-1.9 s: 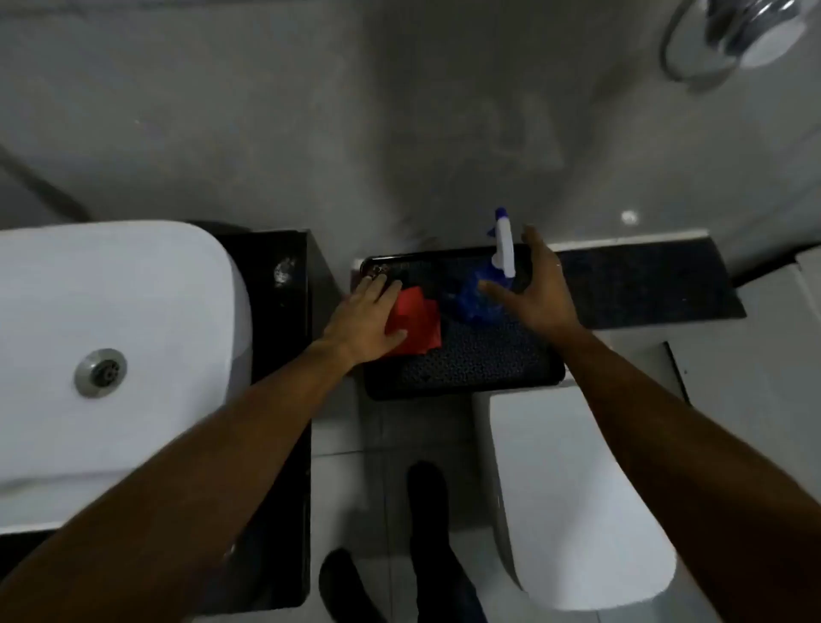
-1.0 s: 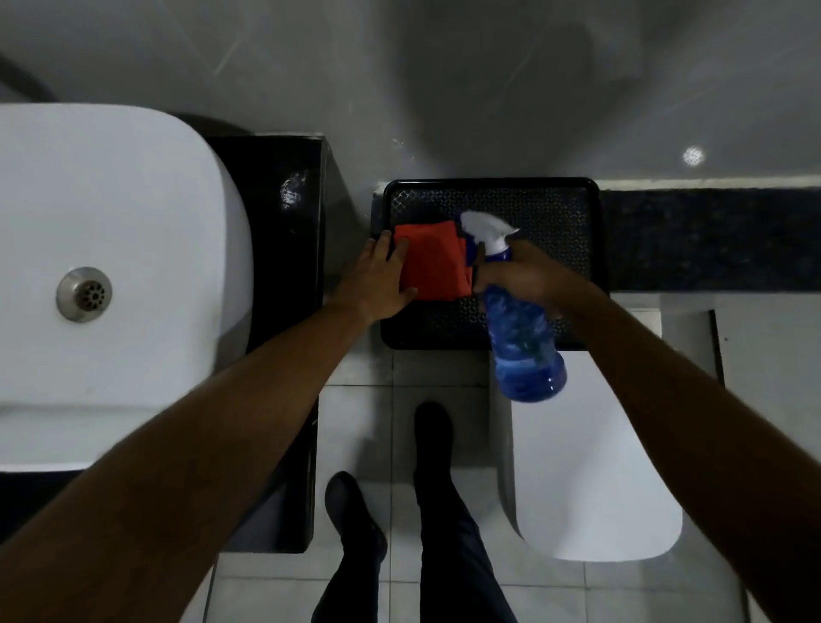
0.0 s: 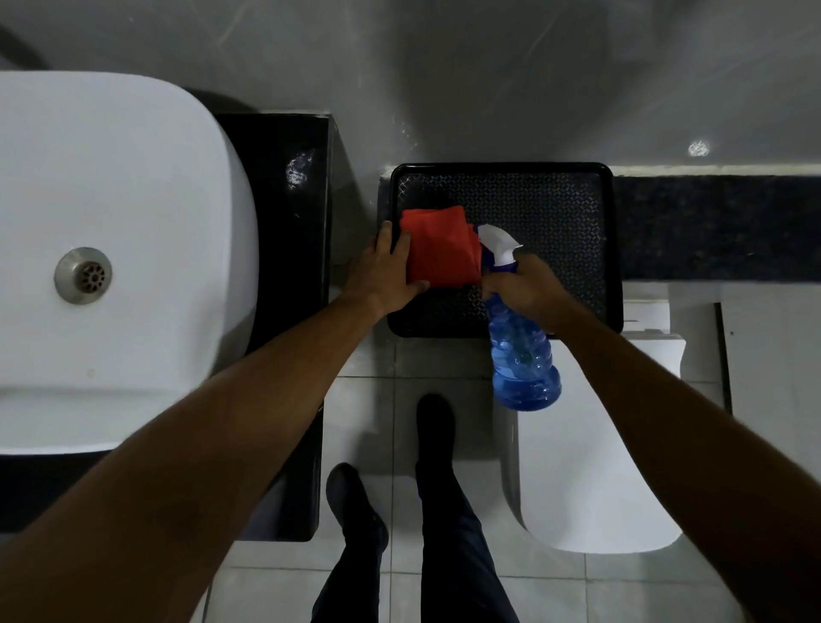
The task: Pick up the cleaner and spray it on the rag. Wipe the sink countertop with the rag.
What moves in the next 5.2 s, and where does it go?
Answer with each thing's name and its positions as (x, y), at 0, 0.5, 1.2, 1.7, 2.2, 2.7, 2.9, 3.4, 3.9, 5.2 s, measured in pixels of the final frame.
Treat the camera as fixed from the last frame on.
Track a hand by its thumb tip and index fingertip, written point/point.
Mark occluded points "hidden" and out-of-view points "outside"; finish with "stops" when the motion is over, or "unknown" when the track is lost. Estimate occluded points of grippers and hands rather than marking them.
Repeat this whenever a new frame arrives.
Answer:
blue spray bottle: (517, 331) (529, 370) (488, 351) (516, 359) (501, 362) (527, 358) (539, 285) (547, 222) (561, 213) (561, 213)
red rag: (440, 247) (440, 247) (440, 247) (440, 247) (440, 247) (440, 247) (440, 247) (444, 246) (443, 210) (299, 143)
left hand: (428, 284)/(404, 227) (431, 289)/(410, 233) (421, 296)/(398, 235) (426, 334)/(417, 244) (424, 328)/(419, 246) (426, 327)/(418, 244) (427, 325)/(420, 241) (425, 243)/(402, 222) (428, 196)/(430, 190) (216, 121)/(180, 66)
right hand: (482, 294)/(485, 286) (494, 327)/(499, 321) (452, 310)/(458, 303) (477, 319)/(484, 310) (465, 322)/(471, 316) (492, 315)/(500, 307) (520, 249)/(523, 233) (549, 187)/(570, 154) (494, 249)/(483, 253) (278, 192)/(243, 150)

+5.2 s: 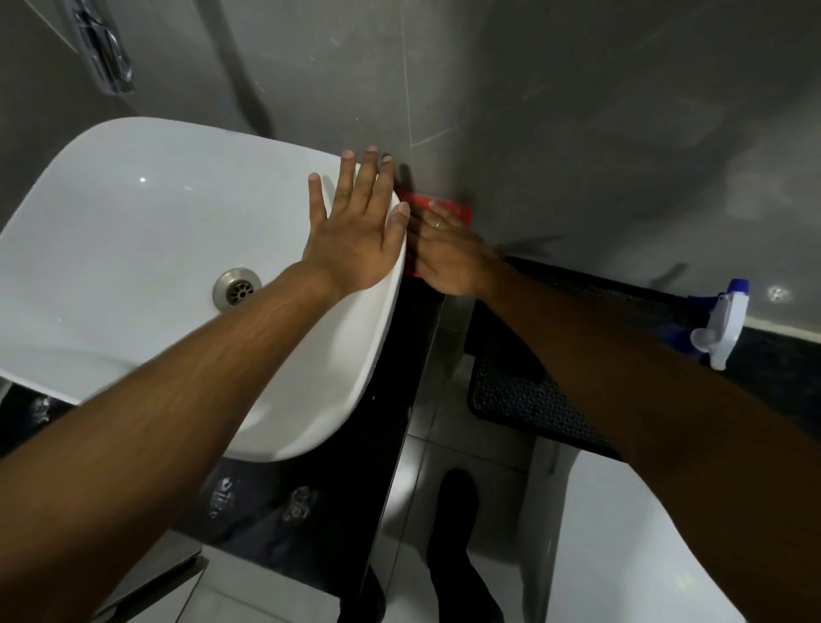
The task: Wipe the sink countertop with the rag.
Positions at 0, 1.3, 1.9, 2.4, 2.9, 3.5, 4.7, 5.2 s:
red rag: (436, 225) (337, 542) (438, 244) (445, 265) (362, 470) (270, 554) (204, 456) (109, 414)
left hand: (402, 208)/(385, 160) (339, 419)/(343, 335) (354, 404)/(349, 328) (355, 404)/(350, 328) (346, 408)/(354, 330) (224, 455)/(243, 432) (222, 467)/(247, 422) (124, 420)/(150, 385)
right hand: (411, 261)/(392, 222) (321, 572)/(349, 517) (426, 262)/(445, 231) (406, 297)/(403, 250) (337, 491)/(347, 439) (290, 524)/(324, 473) (66, 436)/(37, 365) outside

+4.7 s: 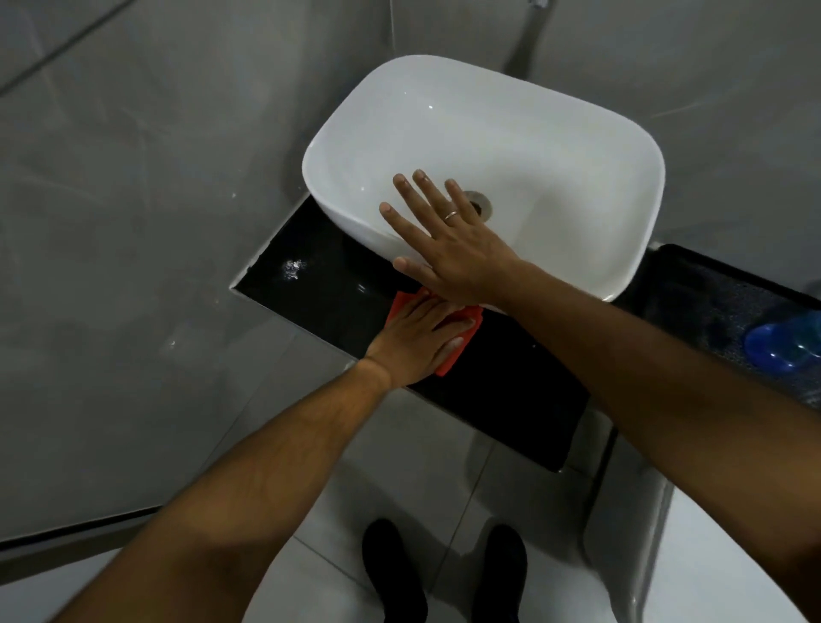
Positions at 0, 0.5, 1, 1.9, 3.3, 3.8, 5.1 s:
red rag: (435, 329) (353, 283) (306, 244) (279, 284) (270, 286) (319, 318) (526, 442)
left hand: (459, 337)/(470, 311) (371, 287)/(384, 270) (316, 250)/(324, 237) (297, 288)/(307, 264) (278, 290)/(290, 264) (319, 346)/(337, 298) (515, 468)/(549, 418)
right hand: (399, 260)/(389, 203) (330, 221)/(321, 173) (328, 220)/(323, 172) (329, 217)/(323, 170) (332, 213)/(330, 161) (362, 230)/(366, 171) (535, 300)/(536, 239)

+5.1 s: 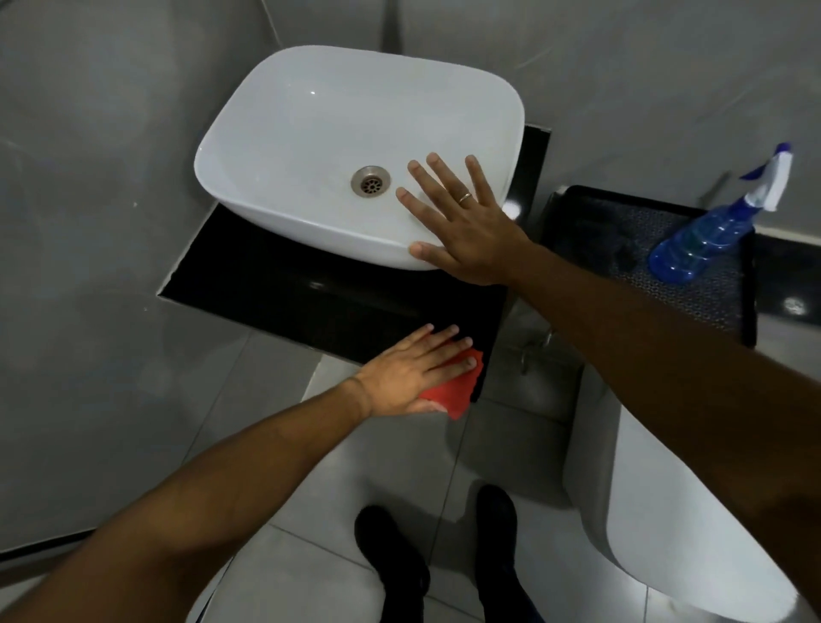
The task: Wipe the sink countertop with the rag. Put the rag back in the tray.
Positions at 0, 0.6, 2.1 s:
red rag: (449, 382) (434, 382) (604, 225)
left hand: (442, 407)/(466, 356) (404, 301)/(418, 276) (596, 220)/(592, 216)
right hand: (413, 245)/(407, 190) (428, 414)/(433, 366) (636, 209)/(656, 211)

